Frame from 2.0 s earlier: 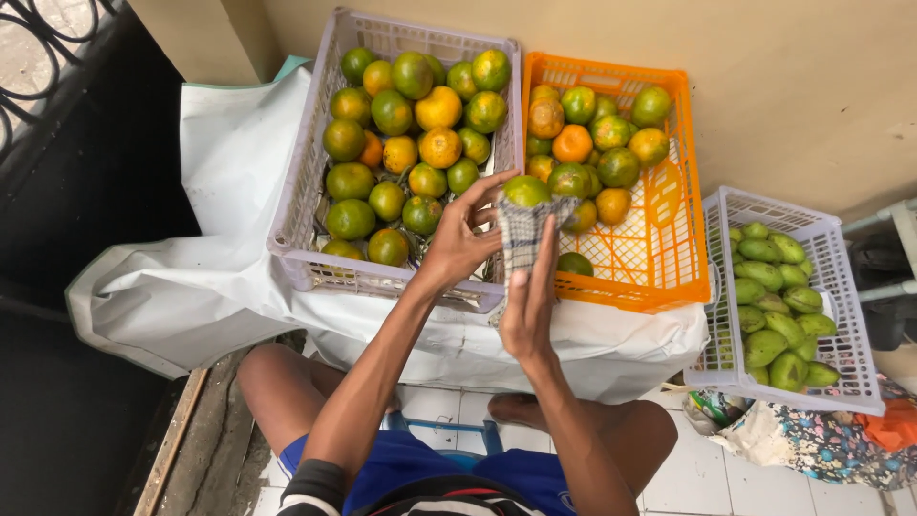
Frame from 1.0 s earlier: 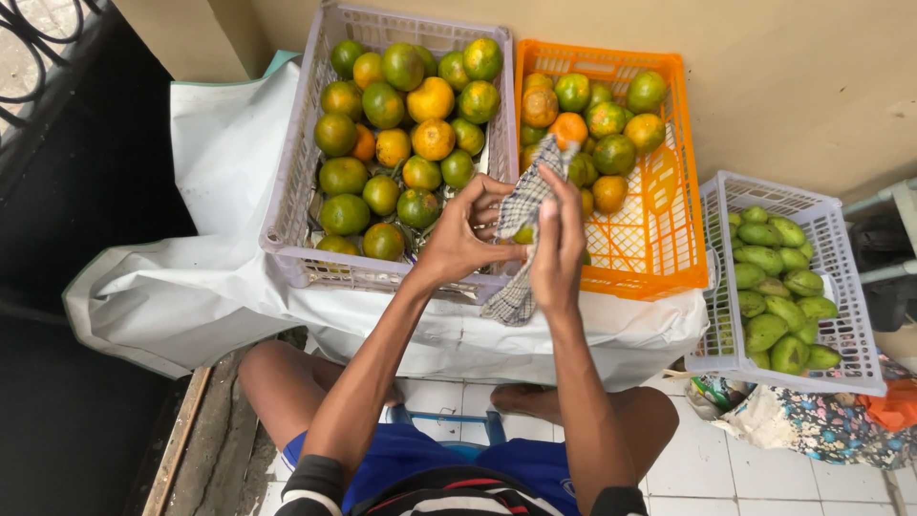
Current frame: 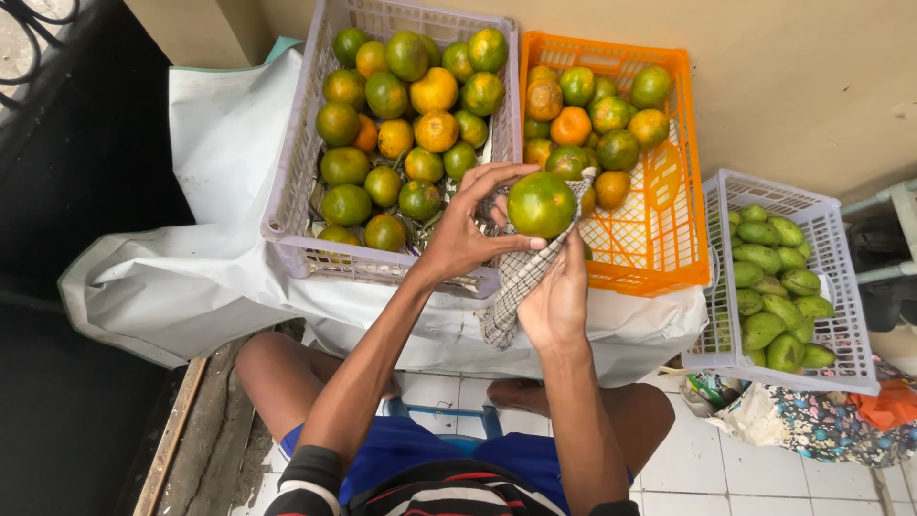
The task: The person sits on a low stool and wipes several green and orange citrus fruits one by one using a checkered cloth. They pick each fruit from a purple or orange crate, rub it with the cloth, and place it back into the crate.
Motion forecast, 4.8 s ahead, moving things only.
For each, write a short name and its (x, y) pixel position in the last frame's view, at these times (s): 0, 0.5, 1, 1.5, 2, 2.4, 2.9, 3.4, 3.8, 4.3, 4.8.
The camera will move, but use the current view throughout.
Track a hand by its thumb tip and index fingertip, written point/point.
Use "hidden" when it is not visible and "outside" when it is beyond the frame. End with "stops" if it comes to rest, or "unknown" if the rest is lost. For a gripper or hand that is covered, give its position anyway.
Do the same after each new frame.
checkered cloth: (524, 275) (522, 275) (516, 287) (515, 268) (527, 221) (527, 284) (530, 277) (522, 273) (508, 228) (513, 220) (519, 276)
green and yellow citrus fruit: (542, 205) (547, 213) (546, 214) (535, 198) (521, 183) (543, 218) (536, 212) (532, 215) (526, 180) (523, 189) (519, 214)
left hand: (544, 247)/(534, 165) (547, 260)/(542, 176) (548, 255)/(540, 175) (543, 238)/(527, 157) (531, 223)/(513, 153) (543, 251)/(539, 181) (538, 250)/(527, 174) (542, 243)/(537, 175) (529, 220)/(512, 156) (528, 224)/(512, 167) (530, 242)/(515, 184)
right hand: (574, 210)/(530, 190) (572, 205)/(530, 197) (573, 209)/(541, 190) (560, 226)/(578, 192) (528, 249)/(551, 201) (579, 212)/(568, 181) (572, 202)/(566, 166) (560, 223)/(567, 171) (508, 258)/(523, 198) (497, 264)/(517, 195) (538, 210)/(534, 168)

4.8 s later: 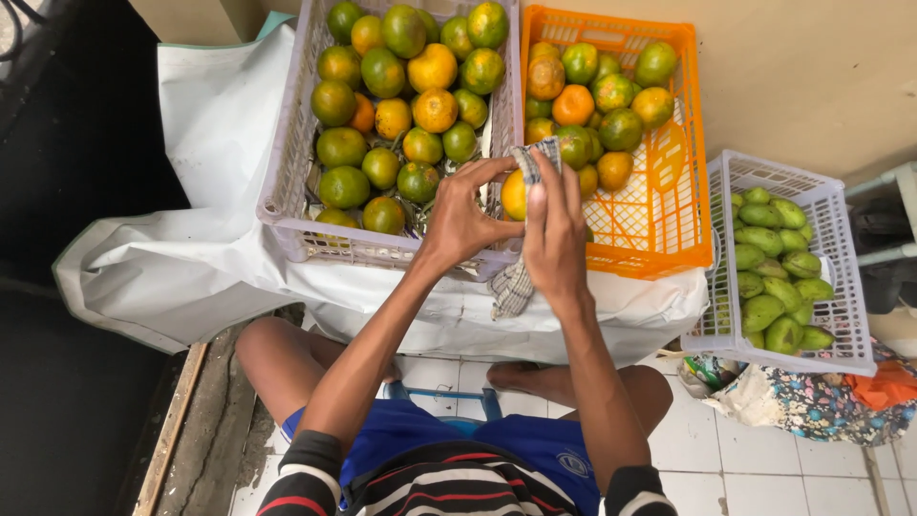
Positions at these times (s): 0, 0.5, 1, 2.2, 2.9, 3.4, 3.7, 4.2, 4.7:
checkered cloth: (521, 258) (535, 265) (536, 268) (523, 280) (516, 271) (525, 274) (606, 279) (669, 290) (665, 291)
green and yellow citrus fruit: (521, 195) (540, 208) (542, 215) (553, 217) (539, 185) (535, 180) (531, 178) (535, 177) (630, 214)
left hand: (532, 224)/(517, 164) (538, 246)/(540, 176) (539, 258)/(543, 183) (548, 270)/(554, 182) (545, 231)/(529, 147) (542, 225)/(525, 144) (545, 222)/(525, 138) (544, 217)/(528, 138) (608, 239)/(640, 191)
right hand: (541, 191)/(537, 147) (570, 178)/(540, 151) (569, 192)/(546, 158) (580, 183)/(540, 198) (568, 215)/(569, 193) (561, 224)/(546, 207) (691, 221)/(683, 228) (721, 200)/(718, 194) (719, 200)/(719, 192)

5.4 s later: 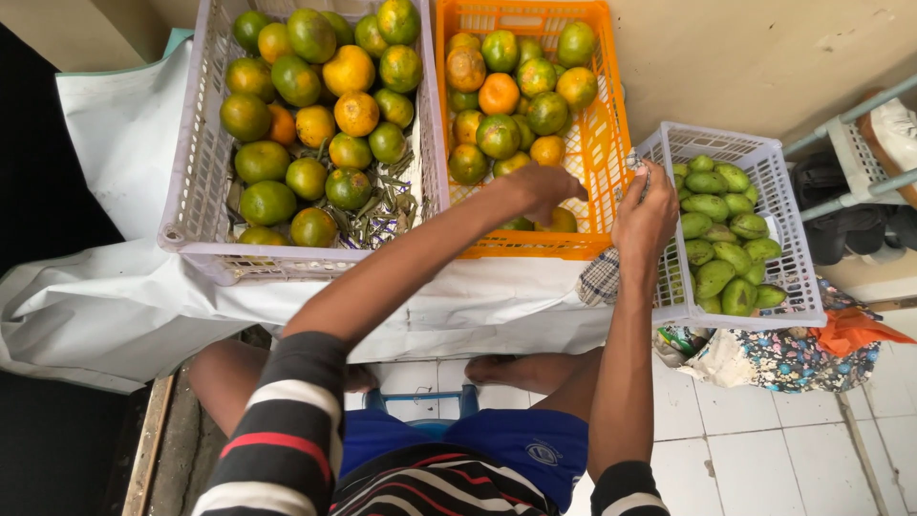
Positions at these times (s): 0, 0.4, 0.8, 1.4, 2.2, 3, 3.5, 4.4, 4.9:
checkered cloth: (603, 269) (609, 272) (607, 274) (605, 275) (499, 258) (449, 264) (448, 254) (443, 210) (452, 233)
green citrus fruit: (348, 188) (348, 188) (355, 186) (394, 159) (447, 192) (461, 219) (458, 198) (431, 185) (444, 198)
left hand: (544, 218)/(585, 202) (411, 166)/(410, 153) (370, 219)/(329, 181) (400, 192)/(386, 134) (459, 231)/(447, 152) (461, 254)/(460, 195) (463, 229)/(457, 157) (448, 213)/(430, 151) (452, 225)/(439, 165)
right hand: (649, 172)/(644, 162) (647, 171)/(643, 163) (647, 173)/(644, 163) (655, 172)/(652, 163) (540, 244)/(547, 190) (489, 244)/(477, 173) (469, 242)/(491, 172) (423, 267)/(446, 192) (466, 208)/(462, 165)

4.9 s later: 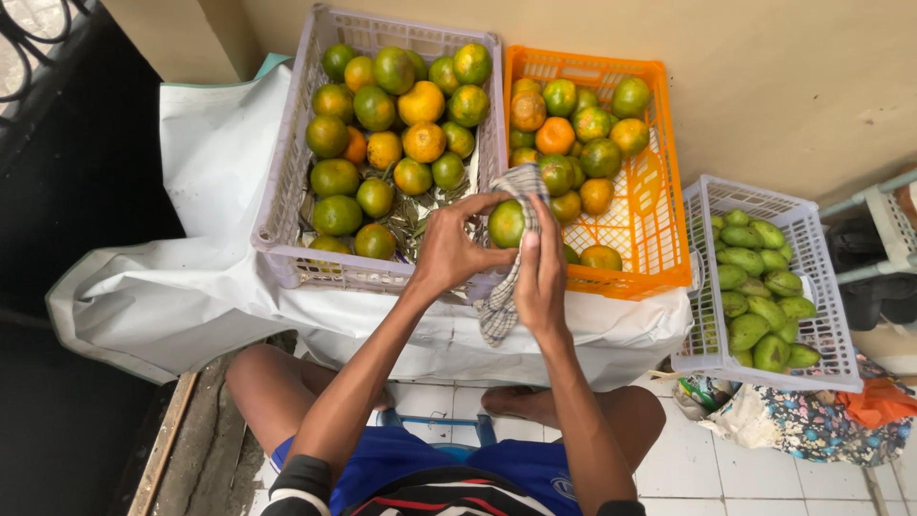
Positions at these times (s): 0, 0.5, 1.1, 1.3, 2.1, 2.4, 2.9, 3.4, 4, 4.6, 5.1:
checkered cloth: (517, 258) (527, 282) (519, 254) (517, 244) (530, 257) (511, 258) (514, 263) (518, 270) (508, 265) (512, 241) (514, 263)
green citrus fruit: (510, 225) (529, 237) (514, 205) (510, 201) (518, 240) (510, 215) (514, 222) (522, 220) (516, 205) (513, 225) (516, 216)
left hand: (515, 251)/(508, 195) (531, 272)/(533, 200) (523, 230)/(519, 178) (517, 221)/(513, 185) (518, 275)/(519, 201) (512, 242)/(510, 182) (515, 253)/(511, 192) (522, 250)/(518, 188) (516, 235)/(508, 172) (514, 254)/(509, 197) (520, 246)/(515, 182)
right hand: (535, 236)/(533, 197) (566, 225)/(541, 194) (537, 244)/(544, 191) (521, 261)/(539, 209) (565, 228)/(522, 192) (511, 279)/(532, 223) (519, 279)/(539, 233) (540, 259)/(560, 213) (528, 265)/(551, 214) (498, 268)/(511, 206) (531, 271)/(543, 223)

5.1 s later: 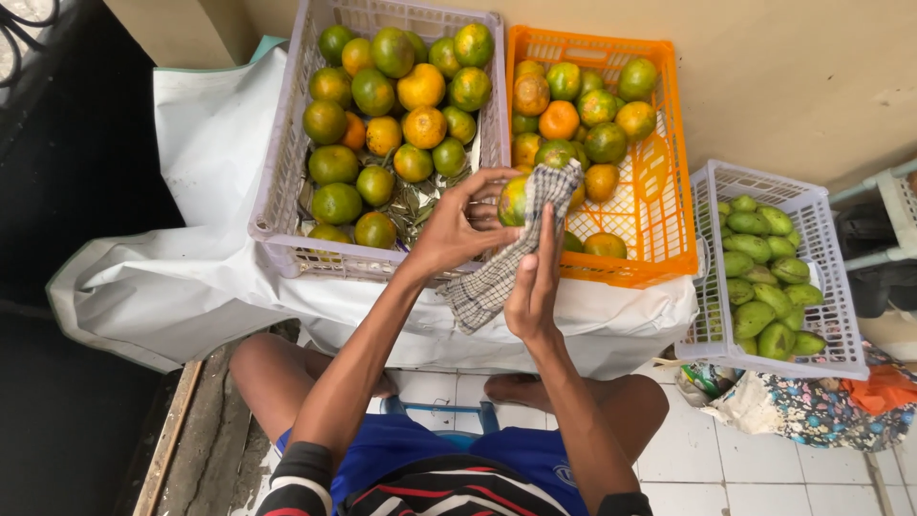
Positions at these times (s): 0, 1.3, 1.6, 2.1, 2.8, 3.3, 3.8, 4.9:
checkered cloth: (516, 251) (507, 255) (515, 271) (505, 277) (495, 221) (511, 228) (503, 225) (506, 246)
green citrus fruit: (519, 202) (511, 205) (526, 213) (527, 212) (503, 174) (503, 191) hidden (509, 187)
left hand: (522, 233)/(517, 167) (525, 244)/(520, 167) (532, 258)/(525, 178) (536, 253)/(530, 171) (516, 211)/(490, 150) (522, 219)/(508, 154) (521, 223)/(506, 172) (518, 216)/(510, 155)
right hand: (533, 258)/(546, 209) (531, 253)/(553, 202) (569, 212)/(556, 170) (566, 203)/(522, 186) (506, 251)/(499, 191) (512, 246)/(532, 187) (479, 256)/(483, 197) (517, 262)/(536, 203)

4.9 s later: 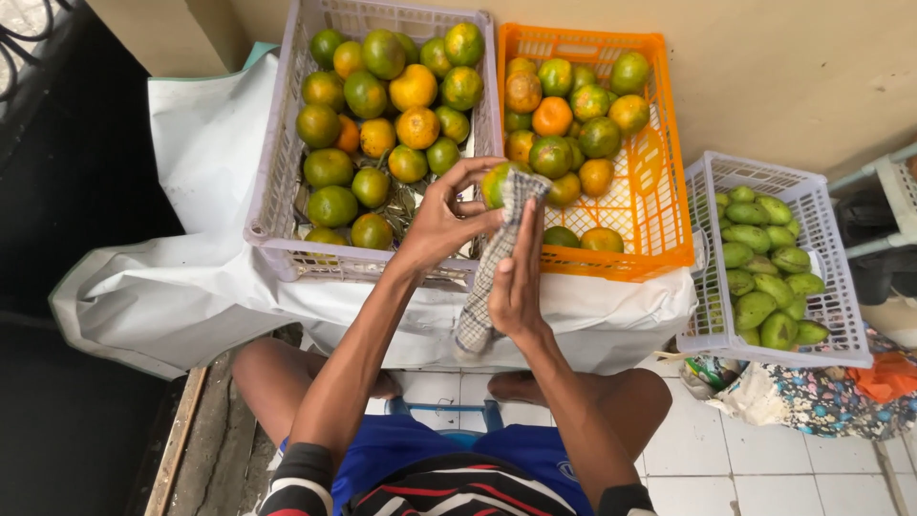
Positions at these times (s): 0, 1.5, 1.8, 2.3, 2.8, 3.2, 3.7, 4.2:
checkered cloth: (500, 247) (508, 271) (493, 238) (506, 257) (506, 268) (510, 265) (497, 278) (491, 280)
green citrus fruit: (502, 188) (512, 210) (494, 190) (501, 203) (511, 203) (513, 210) (524, 214) (525, 209)
left hand: (511, 216)/(501, 155) (515, 240)/(499, 177) (501, 217)/(492, 158) (510, 234)/(500, 171) (521, 237)/(510, 169) (517, 245)/(506, 176) (523, 253)/(521, 177) (528, 249)/(526, 174)
right hand: (511, 261)/(529, 203) (553, 198)/(527, 159) (501, 240)/(512, 185) (517, 223)/(538, 178) (537, 208)/(540, 177) (538, 185)/(514, 165) (548, 177)/(520, 183) (555, 194)/(521, 182)

